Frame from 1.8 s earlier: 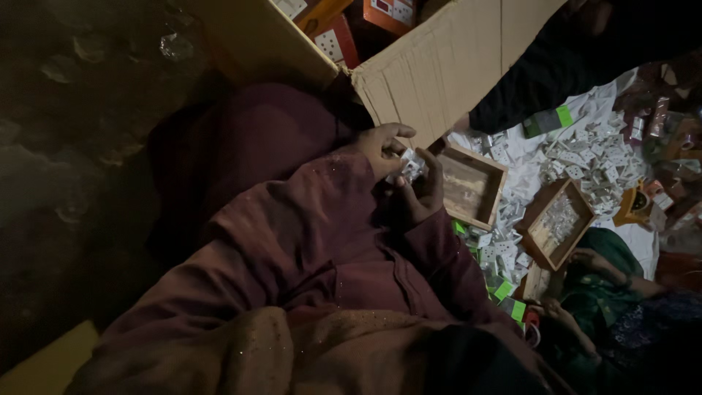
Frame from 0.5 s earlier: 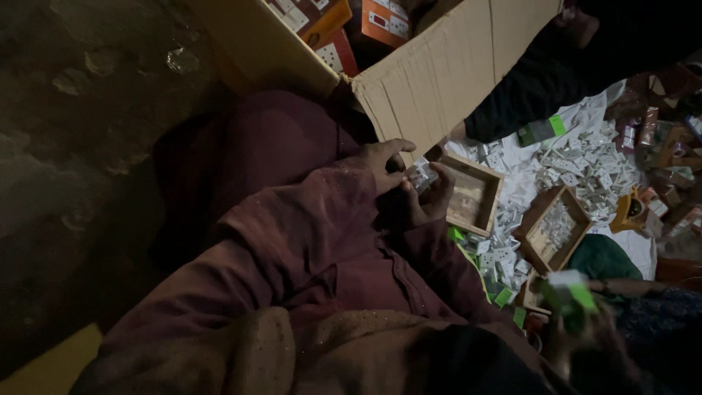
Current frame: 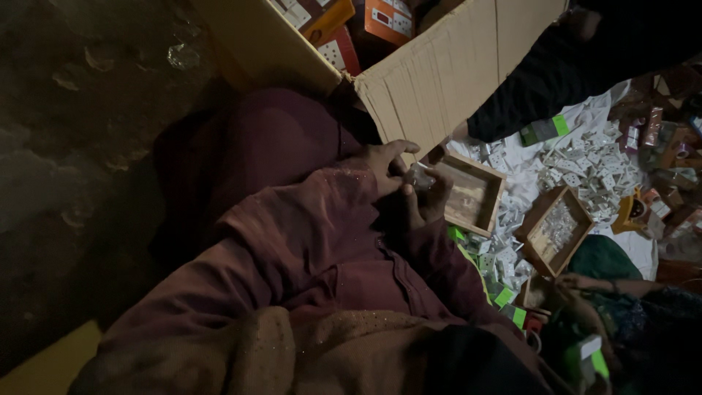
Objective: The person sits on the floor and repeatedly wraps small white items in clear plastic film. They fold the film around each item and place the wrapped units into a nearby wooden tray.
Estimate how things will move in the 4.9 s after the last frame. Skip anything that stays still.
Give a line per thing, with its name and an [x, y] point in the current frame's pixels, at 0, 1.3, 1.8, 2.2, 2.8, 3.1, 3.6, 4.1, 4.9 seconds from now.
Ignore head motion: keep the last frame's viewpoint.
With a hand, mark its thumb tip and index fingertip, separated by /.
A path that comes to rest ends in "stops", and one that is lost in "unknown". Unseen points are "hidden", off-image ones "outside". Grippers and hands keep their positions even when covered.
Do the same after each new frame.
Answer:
left hand: [404, 182]/[416, 145] [402, 167]/[421, 149] [402, 174]/[416, 151] [397, 166]/[410, 141] [398, 168]/[411, 135] [400, 169]/[419, 136] [411, 173]/[429, 133] [406, 167]/[418, 130] [410, 174]/[429, 149]
right hand: [405, 182]/[427, 164] [399, 189]/[418, 163] [398, 190]/[415, 163] [396, 189]/[413, 162] [401, 198]/[414, 170] [401, 199]/[418, 170] [408, 178]/[431, 163] [416, 178]/[429, 161] [421, 177]/[420, 158]

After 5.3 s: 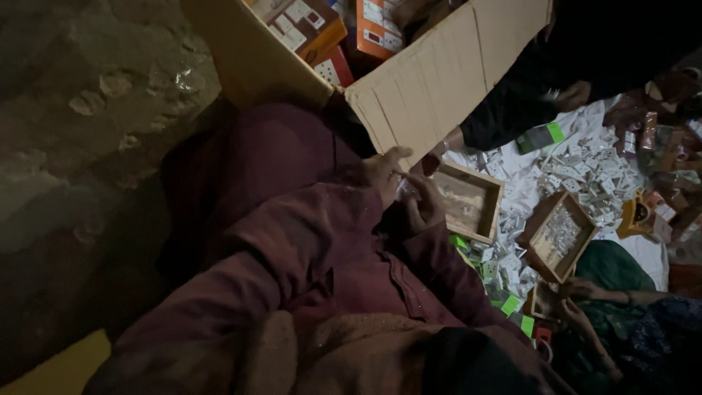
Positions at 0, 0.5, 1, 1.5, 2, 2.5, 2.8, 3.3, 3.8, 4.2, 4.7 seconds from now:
small white socket in clear plastic film: [404, 189] [399, 191] [403, 200] [414, 193] [415, 202] [415, 194] [421, 197] [416, 201] [410, 196] [418, 204] [417, 192]
left hand: [399, 173]/[407, 153] [418, 179]/[425, 166] [413, 189]/[427, 165] [419, 185]/[425, 168] [420, 193]/[428, 171] [434, 207]/[422, 160] [440, 217]/[423, 167] [433, 207]/[428, 160] [421, 213]/[421, 159] [422, 225]/[432, 163] [420, 218]/[418, 154]
right hand: [410, 192]/[403, 169] [408, 192]/[411, 178] [411, 195]/[414, 184] [418, 193]/[423, 182] [426, 188]/[424, 189] [440, 189]/[439, 185] [445, 192]/[444, 187] [436, 194]/[434, 195] [425, 196]/[424, 185] [432, 197]/[427, 197] [434, 190]/[435, 195]

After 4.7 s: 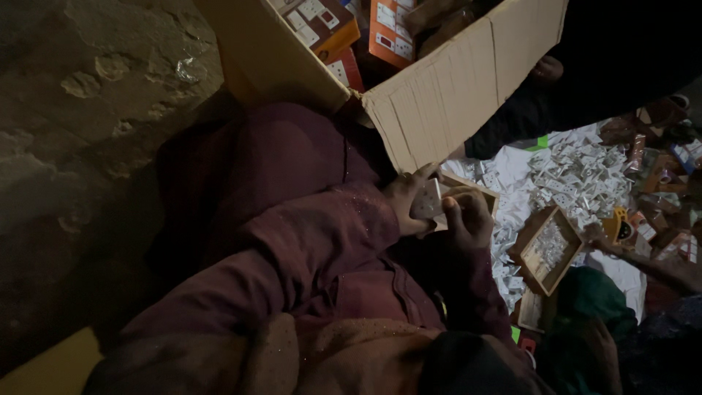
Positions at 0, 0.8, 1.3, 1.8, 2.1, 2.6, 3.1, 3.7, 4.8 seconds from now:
left hand: [428, 226]/[430, 163] [431, 216]/[436, 173] [430, 188]/[450, 181] [443, 205]/[432, 154] [444, 205]/[438, 156] [437, 192]/[441, 149] [434, 190]/[438, 164] [439, 210]/[448, 173] [428, 190]/[438, 153]
right hand: [446, 200]/[447, 204] [428, 206]/[432, 205] [450, 201]/[445, 202] [453, 200]/[448, 201] [446, 201]/[442, 202] [435, 200]/[447, 179] [416, 213]/[419, 186] [447, 201]/[447, 183] [425, 203]/[417, 191]

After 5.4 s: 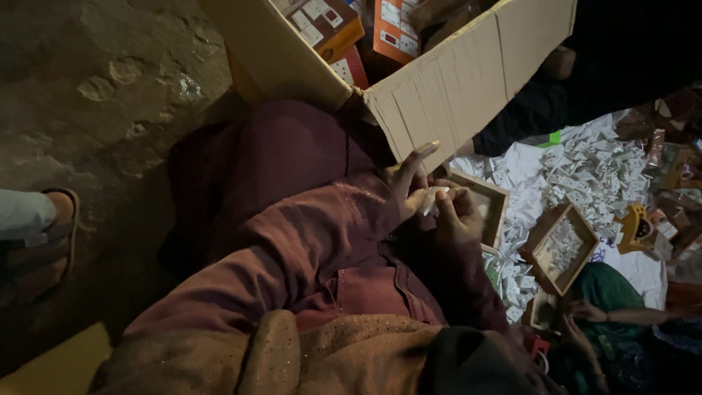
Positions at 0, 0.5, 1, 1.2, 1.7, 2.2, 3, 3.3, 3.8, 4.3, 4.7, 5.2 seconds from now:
small white socket in clear plastic film: [434, 199] [436, 188] [441, 181] [436, 181] [424, 186] [419, 186] [420, 186] [421, 185] [420, 188] [419, 192] [420, 203] [424, 199]
left hand: [430, 190]/[435, 142] [423, 184]/[432, 138] [431, 196]/[436, 139] [432, 209]/[437, 145] [424, 206]/[430, 143] [426, 201]/[425, 143] [434, 202]/[428, 147] [428, 200]/[430, 144] [429, 202]/[429, 147] [434, 203]/[438, 154] [435, 218]/[440, 171] [432, 212]/[442, 155]
right hand: [445, 196]/[443, 199] [451, 191]/[441, 197] [459, 193]/[451, 196] [443, 196]/[444, 193] [431, 206]/[431, 205] [432, 205]/[431, 203] [433, 202]/[434, 201] [435, 199]/[436, 194] [452, 208]/[449, 204] [438, 215]/[440, 200] [431, 217]/[432, 204] [431, 211]/[436, 186]

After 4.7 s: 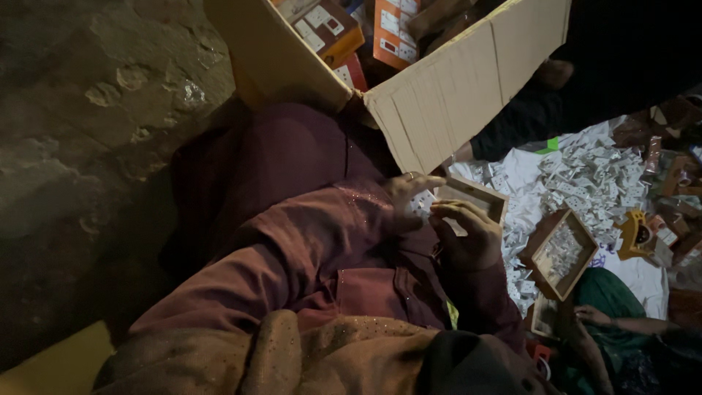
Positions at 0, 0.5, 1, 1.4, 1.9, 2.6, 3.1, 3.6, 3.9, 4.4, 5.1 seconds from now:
small white socket in clear plastic film: [422, 204] [427, 201] [425, 200] [429, 199] [439, 197] [431, 199] [433, 197] [425, 199] [428, 200] [430, 205] [425, 197]
left hand: [438, 220]/[442, 174] [434, 213]/[444, 157] [436, 210]/[445, 155] [441, 216]/[443, 155] [435, 194]/[429, 146] [429, 196]/[429, 163] [436, 212]/[437, 173] [436, 219]/[438, 185] [440, 220]/[441, 183] [433, 218]/[441, 181] [436, 206]/[428, 167]
right hand: [433, 218]/[435, 205] [433, 212]/[438, 188] [441, 205]/[440, 199] [446, 204]/[447, 202] [456, 202]/[457, 198] [437, 205]/[442, 198] [438, 208]/[444, 194] [434, 211]/[435, 200] [435, 209]/[445, 199] [448, 196]/[447, 193] [434, 213]/[439, 206]

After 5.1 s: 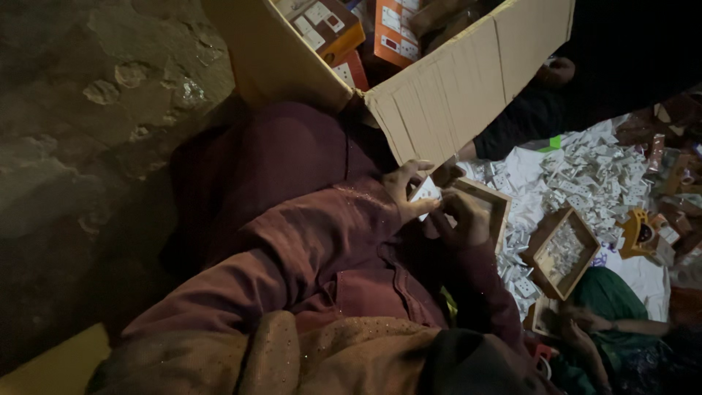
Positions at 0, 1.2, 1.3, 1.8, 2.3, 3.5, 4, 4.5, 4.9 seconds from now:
small white socket in clear plastic film: [426, 195] [425, 189] [423, 187] [421, 194] [425, 185] [420, 190] [423, 209] [419, 213] [418, 211]
left hand: [437, 204]/[429, 165] [438, 201]/[433, 158] [439, 199]/[431, 158] [442, 217]/[434, 161] [440, 208]/[428, 155] [420, 205]/[432, 171] [415, 221]/[433, 193] [415, 230]/[432, 201] [419, 228]/[430, 202]
right hand: [434, 211]/[440, 204] [435, 207]/[441, 189] [435, 208]/[438, 192] [435, 211]/[435, 203] [444, 206]/[444, 194] [485, 207]/[491, 200] [524, 211]/[534, 196] [461, 232]/[486, 202] [447, 226]/[489, 195]

